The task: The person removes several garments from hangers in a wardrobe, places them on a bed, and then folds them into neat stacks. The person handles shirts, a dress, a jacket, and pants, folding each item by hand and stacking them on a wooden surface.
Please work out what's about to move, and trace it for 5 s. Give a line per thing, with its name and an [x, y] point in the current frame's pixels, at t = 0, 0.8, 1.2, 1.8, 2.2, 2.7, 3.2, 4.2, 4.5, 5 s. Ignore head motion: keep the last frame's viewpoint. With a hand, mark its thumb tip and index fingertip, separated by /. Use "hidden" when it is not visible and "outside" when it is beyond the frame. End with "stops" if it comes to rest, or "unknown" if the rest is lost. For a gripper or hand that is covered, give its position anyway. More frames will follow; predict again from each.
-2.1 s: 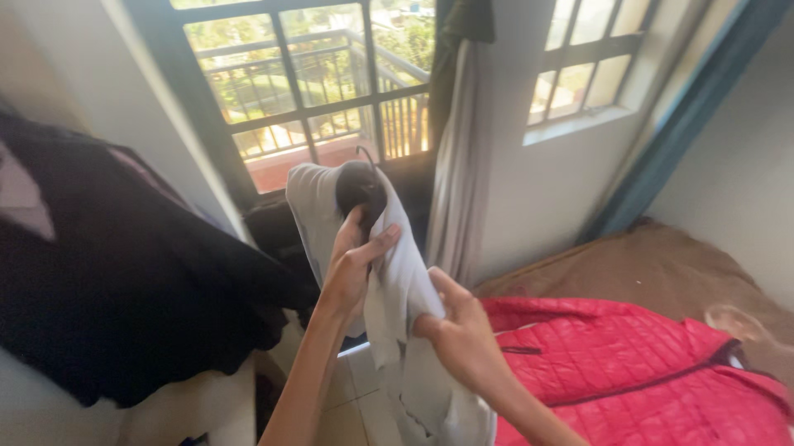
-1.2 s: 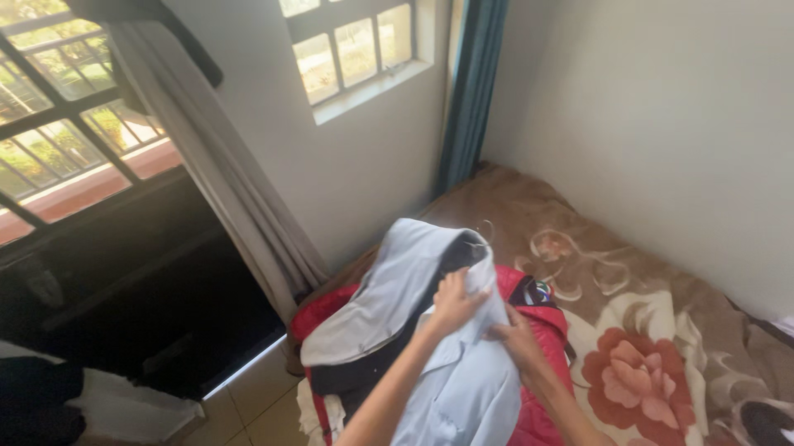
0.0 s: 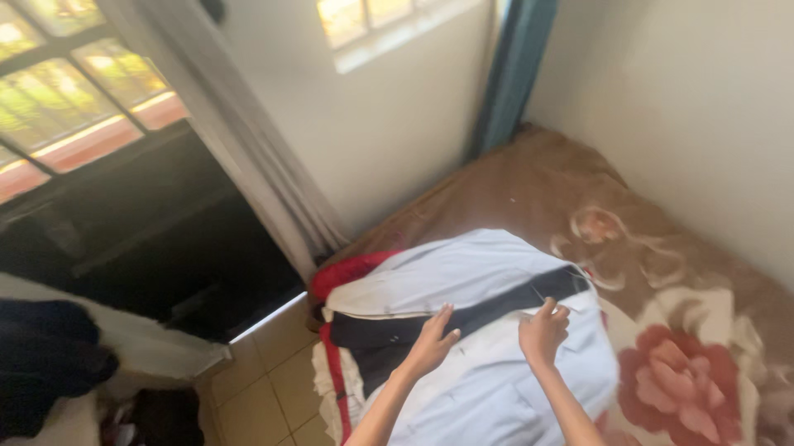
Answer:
bunch of dark garments on hangers: [43, 359] [43, 359] [43, 359] [43, 359] [43, 359] outside outside outside outside outside
left hand: [458, 333]/[451, 306] outside outside outside outside outside outside outside outside outside
right hand: [528, 320]/[548, 300] outside outside outside outside outside outside outside outside outside

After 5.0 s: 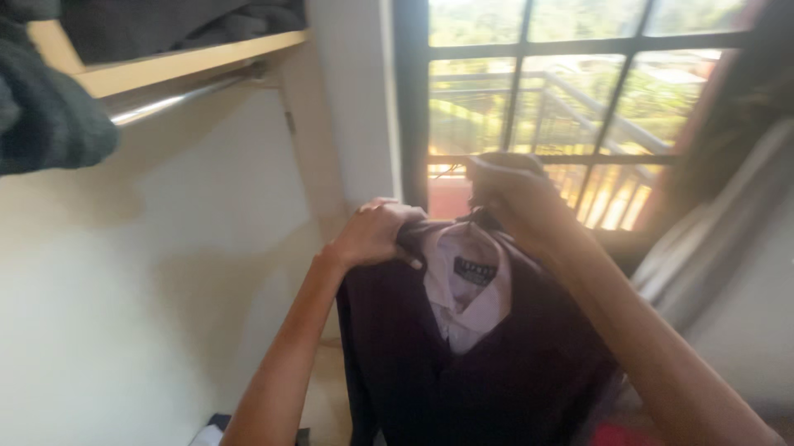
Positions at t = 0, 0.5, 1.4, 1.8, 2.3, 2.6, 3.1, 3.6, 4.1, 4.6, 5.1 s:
bunch of dark garments on hangers: [471, 378] outside outside outside outside outside stops
left hand: [419, 271]/[424, 220] [594, 321]/[631, 309] outside outside outside outside outside outside outside outside outside
right hand: [467, 167]/[476, 203] outside unknown

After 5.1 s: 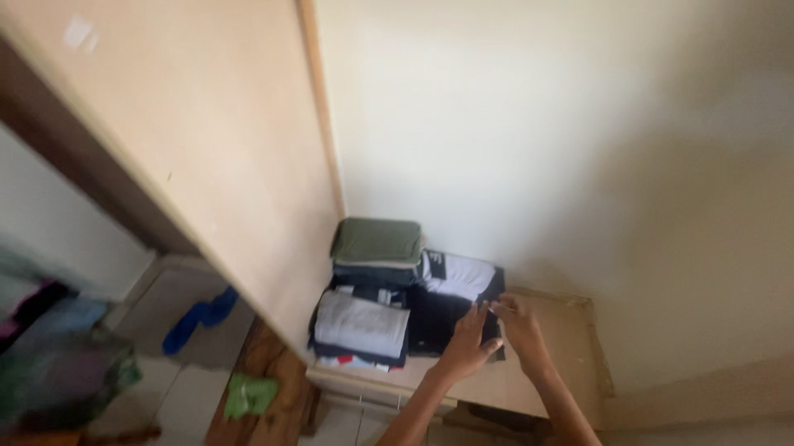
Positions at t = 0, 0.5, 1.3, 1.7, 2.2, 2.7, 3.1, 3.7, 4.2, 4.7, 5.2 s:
green cloth: [249, 396] [249, 396] [249, 396] [249, 396] [249, 396] [215, 377] [297, 388] [503, 359] [561, 314] stops
stack of folded black clothes: [447, 325] [447, 325] [447, 325] [447, 325] [447, 325] [447, 325] [447, 325] [447, 325] [447, 325] [447, 325] [441, 295]
left hand: [502, 343]/[482, 304] [422, 347]/[403, 336] [407, 362]/[394, 366] [363, 388]/[350, 389] [252, 442]/outside [239, 400]/[226, 402] [301, 378]/[309, 382] [462, 364]/[455, 360] [461, 384]/[461, 385] [430, 319]/[412, 336] [428, 319]/[415, 328]
right hand: [499, 307]/[499, 299] [450, 308]/[463, 298] [406, 336]/[415, 315] [347, 365]/[348, 358] [282, 372]/[280, 378] [267, 370]/[266, 368] [320, 384]/[319, 371] [496, 345]/[497, 342] [540, 347]/[533, 325] [483, 294]/[487, 302] [465, 304]/[470, 308]

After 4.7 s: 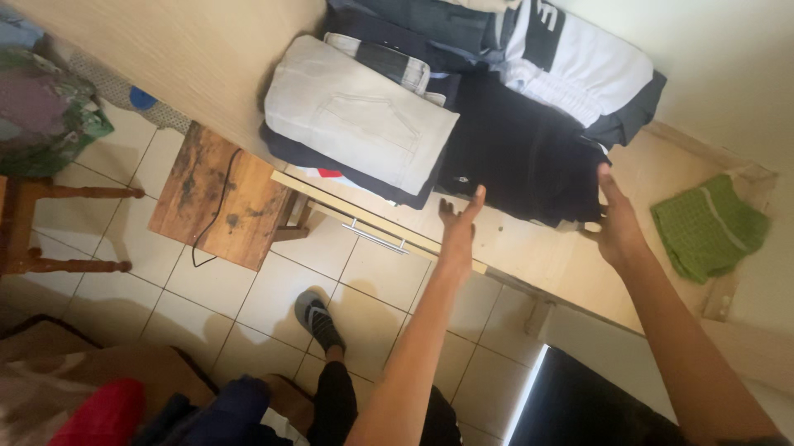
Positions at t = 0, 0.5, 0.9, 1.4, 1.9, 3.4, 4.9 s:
stack of folded black clothes: [527, 151] [517, 146] [515, 143] [512, 192] [519, 205] [536, 226] [149, 164]
left hand: [486, 194]/[443, 201] [479, 185]/[452, 185] [433, 183]/[456, 180] [441, 217]/[462, 207] [459, 227]/[474, 216] [440, 228]/[476, 210] [153, 182]/[179, 158]
right hand: [606, 169]/[597, 179] [558, 175]/[558, 179] [561, 180]/[557, 178] [563, 249]/[558, 244] [482, 255]/[508, 190] [511, 253]/[539, 192] [71, 204]/[71, 135]

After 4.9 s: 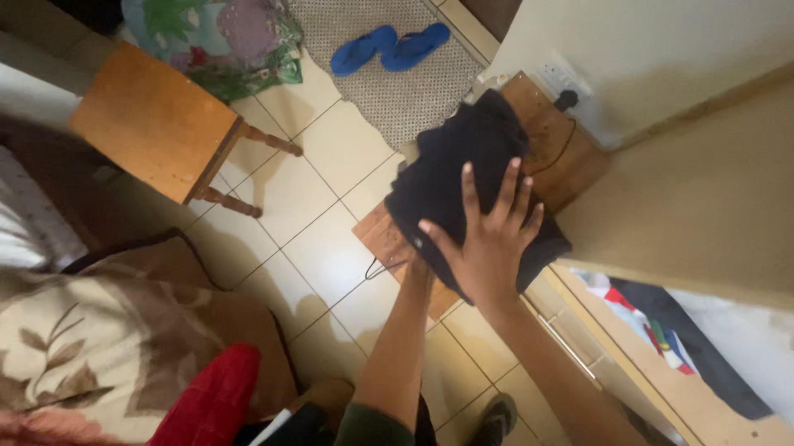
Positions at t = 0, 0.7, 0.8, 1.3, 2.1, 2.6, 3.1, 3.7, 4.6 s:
stack of folded black clothes: [471, 198] [478, 173] [480, 174] [484, 161] [535, 152] stops
left hand: [427, 196]/[451, 178] [412, 187]/[437, 176] [402, 192]/[428, 181] [406, 187]/[432, 181] [679, 280]/[630, 233] outside [785, 325]/outside [722, 319]/[776, 296] [653, 287]/[685, 264]
right hand: [422, 224]/[468, 165] [441, 193]/[470, 142] [441, 194]/[470, 143] [445, 197]/[475, 145] [674, 290]/[737, 260] outside outside [723, 345]/[779, 307] [681, 330]/[715, 298]

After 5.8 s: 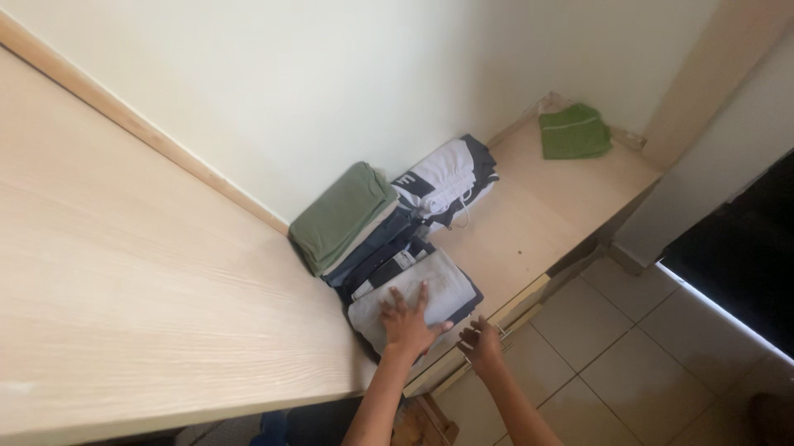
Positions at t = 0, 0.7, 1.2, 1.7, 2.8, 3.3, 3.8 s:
folded clothes stack with light grey top: [413, 304] [419, 297] [457, 317] [489, 397] outside outside outside
left hand: [451, 324]/[423, 282] [454, 297]/[426, 266] [466, 297]/[458, 281] [522, 404]/[502, 369] outside outside outside
right hand: [481, 314]/[469, 319] [480, 306]/[457, 306] [508, 326]/[489, 321] [519, 398]/[504, 392] outside outside/[379, 445] outside

